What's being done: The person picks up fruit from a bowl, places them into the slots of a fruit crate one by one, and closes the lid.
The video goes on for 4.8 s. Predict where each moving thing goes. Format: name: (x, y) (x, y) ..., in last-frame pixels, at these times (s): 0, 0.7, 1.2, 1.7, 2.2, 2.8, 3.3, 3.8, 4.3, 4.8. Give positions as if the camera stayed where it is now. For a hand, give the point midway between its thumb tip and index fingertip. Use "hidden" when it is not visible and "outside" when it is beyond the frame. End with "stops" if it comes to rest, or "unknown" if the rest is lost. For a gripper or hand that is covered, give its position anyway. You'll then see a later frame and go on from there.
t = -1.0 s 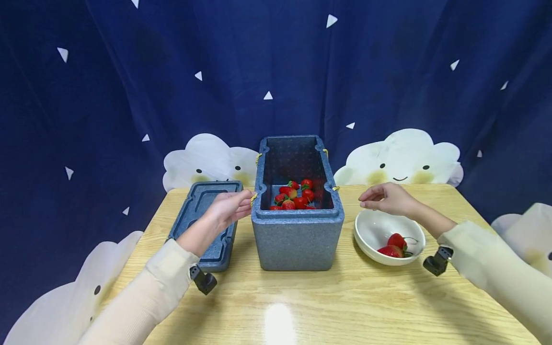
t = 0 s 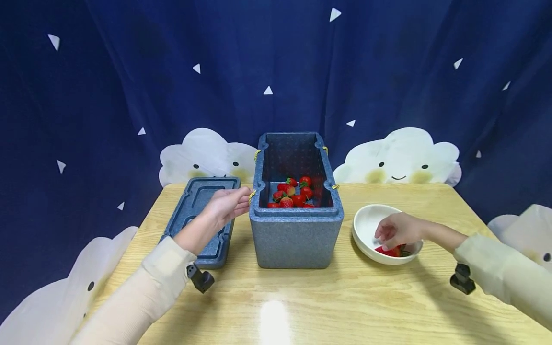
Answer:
large elongated strawberry: (388, 251) (386, 250) (382, 247) (379, 234) (374, 219) (370, 200) (357, 181) (349, 171) (341, 159) (327, 147)
right hand: (382, 245) (389, 253) (385, 247) (382, 234) (378, 219) (373, 199) (361, 180) (353, 170) (345, 158) (331, 144)

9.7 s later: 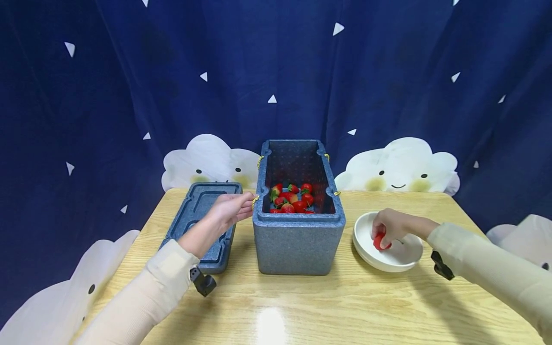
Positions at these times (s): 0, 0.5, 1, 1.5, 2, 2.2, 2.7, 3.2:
red fruit with a long thin stem: (381, 241) (378, 234) (369, 214) (362, 200) (353, 183) (349, 176) (333, 164) (314, 155)
right hand: (379, 243) (376, 234) (369, 215) (363, 199) (355, 182) (350, 175) (334, 161) (315, 152)

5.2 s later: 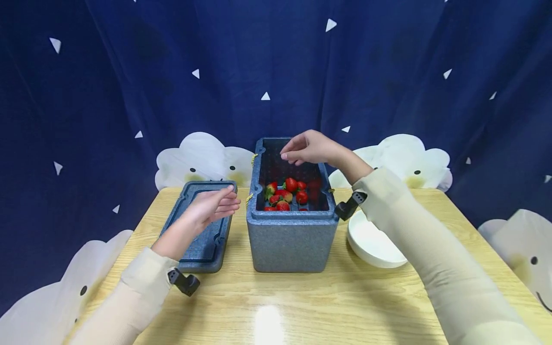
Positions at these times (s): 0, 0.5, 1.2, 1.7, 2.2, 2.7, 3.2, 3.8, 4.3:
blue-gray foam crate lid: (197, 222) (197, 222) (197, 222) (195, 222) (193, 227) (184, 227) (171, 219) (167, 173) (201, 120)
left hand: (236, 192) (180, 205) (161, 226) (166, 224) (161, 227) (150, 228) (129, 223) (115, 186) (139, 133)
right hand: (285, 157) (243, 183) (218, 225) (227, 225) (229, 232) (223, 237) (214, 233) (215, 192) (260, 158)

